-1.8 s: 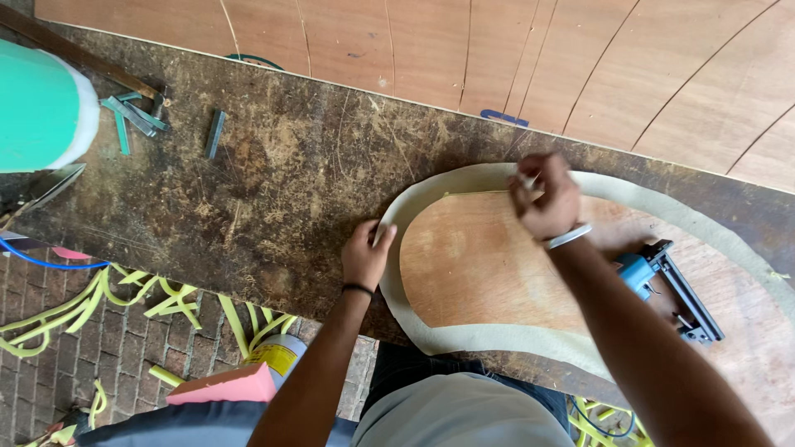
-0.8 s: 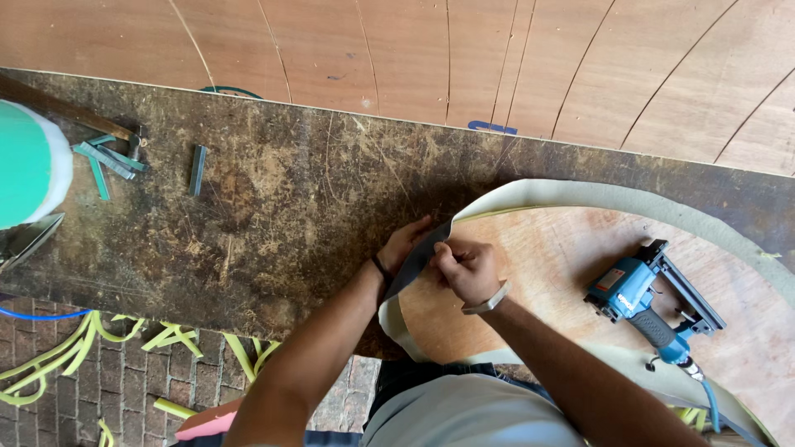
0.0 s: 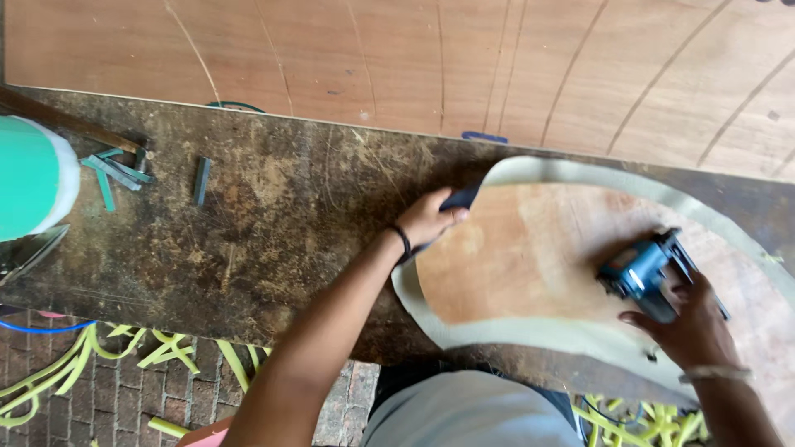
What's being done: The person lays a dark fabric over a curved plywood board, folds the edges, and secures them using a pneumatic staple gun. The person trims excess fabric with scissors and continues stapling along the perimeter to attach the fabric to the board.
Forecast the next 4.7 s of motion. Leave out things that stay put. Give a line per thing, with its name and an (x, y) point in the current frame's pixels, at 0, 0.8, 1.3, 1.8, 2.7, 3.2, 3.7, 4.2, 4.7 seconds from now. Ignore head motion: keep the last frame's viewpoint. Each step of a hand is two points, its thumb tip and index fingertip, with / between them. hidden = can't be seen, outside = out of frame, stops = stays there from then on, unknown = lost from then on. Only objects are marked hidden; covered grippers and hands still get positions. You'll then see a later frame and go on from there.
blue pneumatic staple gun: (652, 276) (454, 254) (594, 258) (559, 302) (559, 302) (559, 302) (595, 238) (458, 294) (608, 227)
curved plywood board: (609, 261) (615, 271) (616, 280) (573, 261) (571, 243) (585, 232) (580, 233) (592, 242) (577, 262)
dark fabric with pale backing: (457, 201) (452, 227) (432, 238) (389, 283) (404, 249) (415, 246) (418, 247) (424, 240) (398, 286)
left hand: (463, 218)/(457, 212) (472, 239)/(452, 176) (428, 274)/(410, 248) (414, 330)/(409, 327) (401, 266)/(425, 262) (434, 259)/(439, 256) (446, 261)/(443, 258) (456, 262)/(449, 248) (401, 292)/(390, 278)
right hand: (628, 309)/(679, 271) (469, 251)/(481, 257) (604, 273)/(628, 220) (401, 331)/(432, 319) (415, 284)/(426, 294) (472, 267)/(476, 255) (580, 251)/(617, 219) (495, 299)/(511, 291) (600, 257)/(628, 209)

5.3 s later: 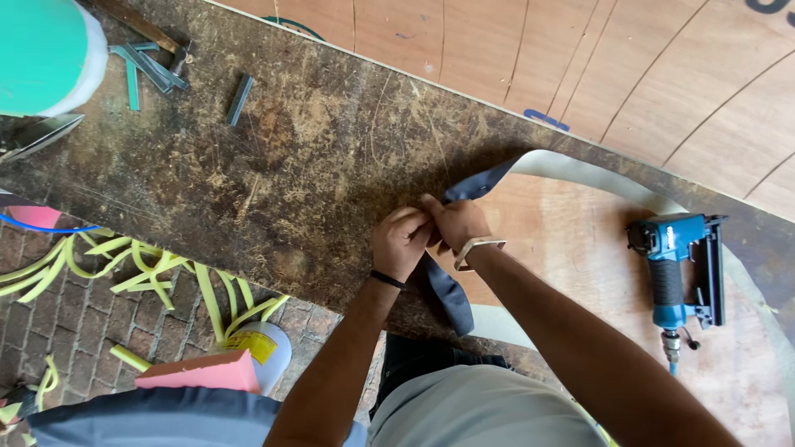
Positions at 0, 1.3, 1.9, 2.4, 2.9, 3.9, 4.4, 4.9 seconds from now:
blue pneumatic staple gun: (674, 263) (674, 263) (674, 263) (684, 265) (495, 231) (635, 280) stops
curved plywood board: (627, 267) (627, 278) (653, 294) (645, 294) (637, 288) (644, 287) (636, 286) (632, 287)
left hand: (429, 219)/(428, 215) (449, 221)/(460, 213) (464, 218)/(463, 218) (467, 222)/(462, 220) (465, 226)/(460, 206) (437, 199)/(467, 205) (442, 207)/(459, 220) (435, 229)/(446, 237)
right hand: (429, 199)/(432, 236) (456, 221)/(460, 218) (554, 248)/(560, 241) (637, 284)/(671, 267) (503, 261)/(515, 255) (562, 281)/(575, 264) (438, 249)/(450, 270) (440, 247)/(457, 241)

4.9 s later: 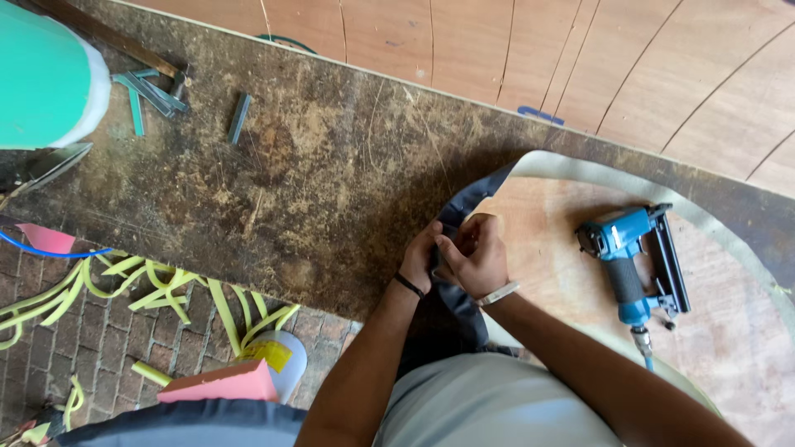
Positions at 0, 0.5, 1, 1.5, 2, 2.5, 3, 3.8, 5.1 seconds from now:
blue pneumatic staple gun: (631, 258) (631, 258) (631, 249) (502, 248) (497, 240) (605, 240) (602, 251) (602, 251) (489, 235)
curved plywood board: (634, 271) (632, 271) (644, 272) (644, 272) (644, 269) (652, 259) (661, 265) (654, 258) (636, 257)
dark fabric with pale backing: (447, 230) (442, 242) (448, 239) (459, 232) (454, 228) (466, 238) (464, 227) (456, 220) (454, 224)
left hand: (436, 225)/(448, 233) (445, 228)/(453, 216) (467, 228)/(461, 221) (473, 228)/(460, 208) (477, 232)/(460, 209) (455, 226)/(480, 219) (453, 230)/(476, 228) (454, 221)/(458, 208) (472, 223)/(457, 207)
right hand: (441, 242)/(458, 236) (462, 241)/(459, 238) (607, 283)/(646, 260) (510, 276)/(529, 271) (510, 270)/(524, 264) (583, 265)/(616, 228) (454, 247)/(474, 243) (465, 225)/(467, 219) (497, 254)/(508, 236)

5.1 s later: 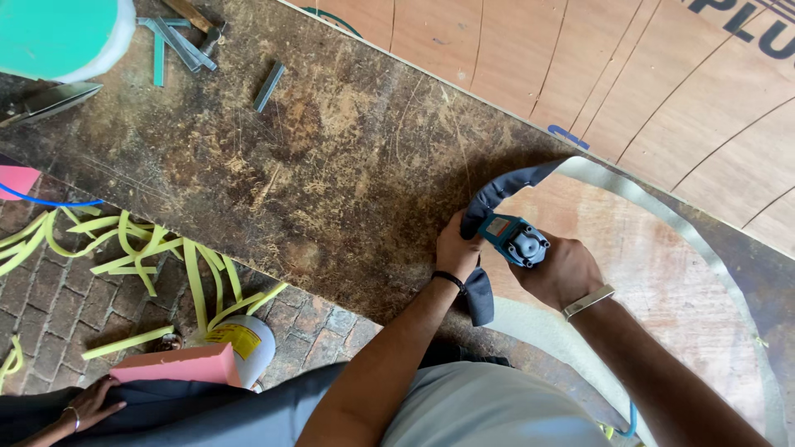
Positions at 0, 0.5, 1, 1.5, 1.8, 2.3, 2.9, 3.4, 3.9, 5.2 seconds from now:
blue pneumatic staple gun: (515, 241) (632, 260) (624, 276) (624, 276) (624, 276) (627, 268) (523, 273) (529, 269) (512, 295) (674, 284)
curved plywood board: (652, 279) (667, 277) (666, 274) (661, 285) (668, 294) (684, 291) (664, 290) (666, 287) (656, 277) (688, 295)
dark fabric with pale backing: (472, 227) (487, 235) (474, 231) (471, 235) (474, 234) (474, 228) (477, 230) (471, 235) (471, 232) (485, 231)
left hand: (491, 228)/(477, 210) (459, 223)/(487, 215) (461, 221)/(482, 230) (460, 246)/(475, 234) (465, 246)/(472, 237) (472, 243)/(473, 237) (471, 243)/(477, 236) (460, 267)/(457, 246) (471, 262)/(464, 258) (478, 286)/(489, 285)
right hand: (515, 261)/(527, 245) (597, 281)/(647, 240) (474, 260)/(485, 256) (476, 257)/(486, 244) (480, 254)/(483, 248) (593, 298)/(637, 264) (534, 286)/(529, 267) (541, 283)/(542, 267) (538, 302)/(523, 274) (537, 328)/(528, 315)

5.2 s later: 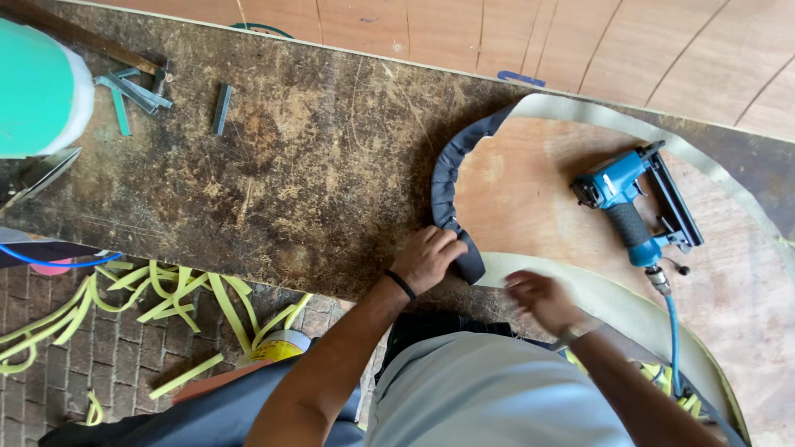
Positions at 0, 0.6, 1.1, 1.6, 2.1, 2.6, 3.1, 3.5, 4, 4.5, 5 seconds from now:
blue pneumatic staple gun: (634, 199) (634, 199) (634, 199) (634, 199) (634, 199) (642, 207) (503, 285) (498, 271) (544, 311) (632, 427) (663, 432)
curved plywood board: (646, 211) (632, 213) (635, 221) (635, 218) (638, 228) (638, 234) (638, 235) (645, 230) (648, 239) (662, 303) (511, 212)
dark fabric with pale backing: (443, 196) (452, 207) (459, 216) (466, 218) (483, 226) (487, 221) (496, 234) (498, 228) (502, 239) (521, 273) (364, 288)
left hand: (449, 251)/(459, 248) (448, 256)/(460, 248) (452, 260)/(467, 247) (477, 255)/(461, 248) (495, 242)/(474, 224) (494, 231)/(476, 220) (497, 227)/(477, 216) (496, 226)/(478, 218) (498, 219)/(483, 214) (535, 168)/(498, 154) (324, 177)/(306, 170)
right hand: (517, 281)/(507, 271) (462, 296)/(484, 277) (468, 280)/(480, 272) (487, 228)/(492, 218) (486, 223)/(491, 215) (605, 242)/(656, 206) (505, 314)/(516, 307) (494, 299)/(505, 287) (536, 337)/(548, 328) (603, 434)/(617, 439) (629, 446)/outside

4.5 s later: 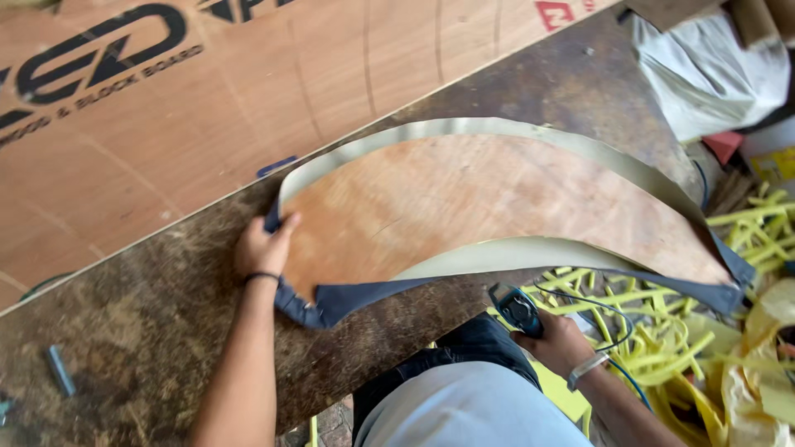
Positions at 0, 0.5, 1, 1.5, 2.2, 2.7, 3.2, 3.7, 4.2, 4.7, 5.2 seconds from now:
blue pneumatic staple gun: (518, 310) (538, 293) (507, 280) (415, 230) (345, 189) (345, 189) (345, 189) (345, 189) (376, 246) (420, 276) (454, 250)
curved plywood board: (497, 189) (364, 224) (368, 248) (368, 248) (368, 248) (368, 248) (368, 248) (368, 248) (359, 284) (348, 243) (391, 234)
dark fabric with pale backing: (342, 300) (269, 416) (201, 150) (201, 150) (201, 150) (201, 150) (201, 150) (201, 150) (274, 209) (259, 217) (305, 121)
large scalloped plywood sheet: (224, 81) (224, 81) (224, 81) (231, 98) (215, 80) (239, 103) (184, 25) (209, 62) stops
left hand: (296, 216)/(270, 228) (161, 372)/(142, 383) (294, 192)/(277, 180) (145, 198)/(113, 214) (156, 196)/(99, 253) (188, 230)/(124, 258) (144, 152)/(116, 180) (179, 185)/(156, 187) (298, 245)/(288, 241) (264, 215)/(258, 218) (316, 269)/(303, 264)
right hand: (513, 332)/(528, 323) (534, 322)/(550, 312) (511, 312)/(507, 268) (429, 264)/(406, 236) outside outside outside (333, 36)/(334, 24) (408, 284)/(401, 243) (439, 294)/(424, 261) (464, 262)/(467, 233)

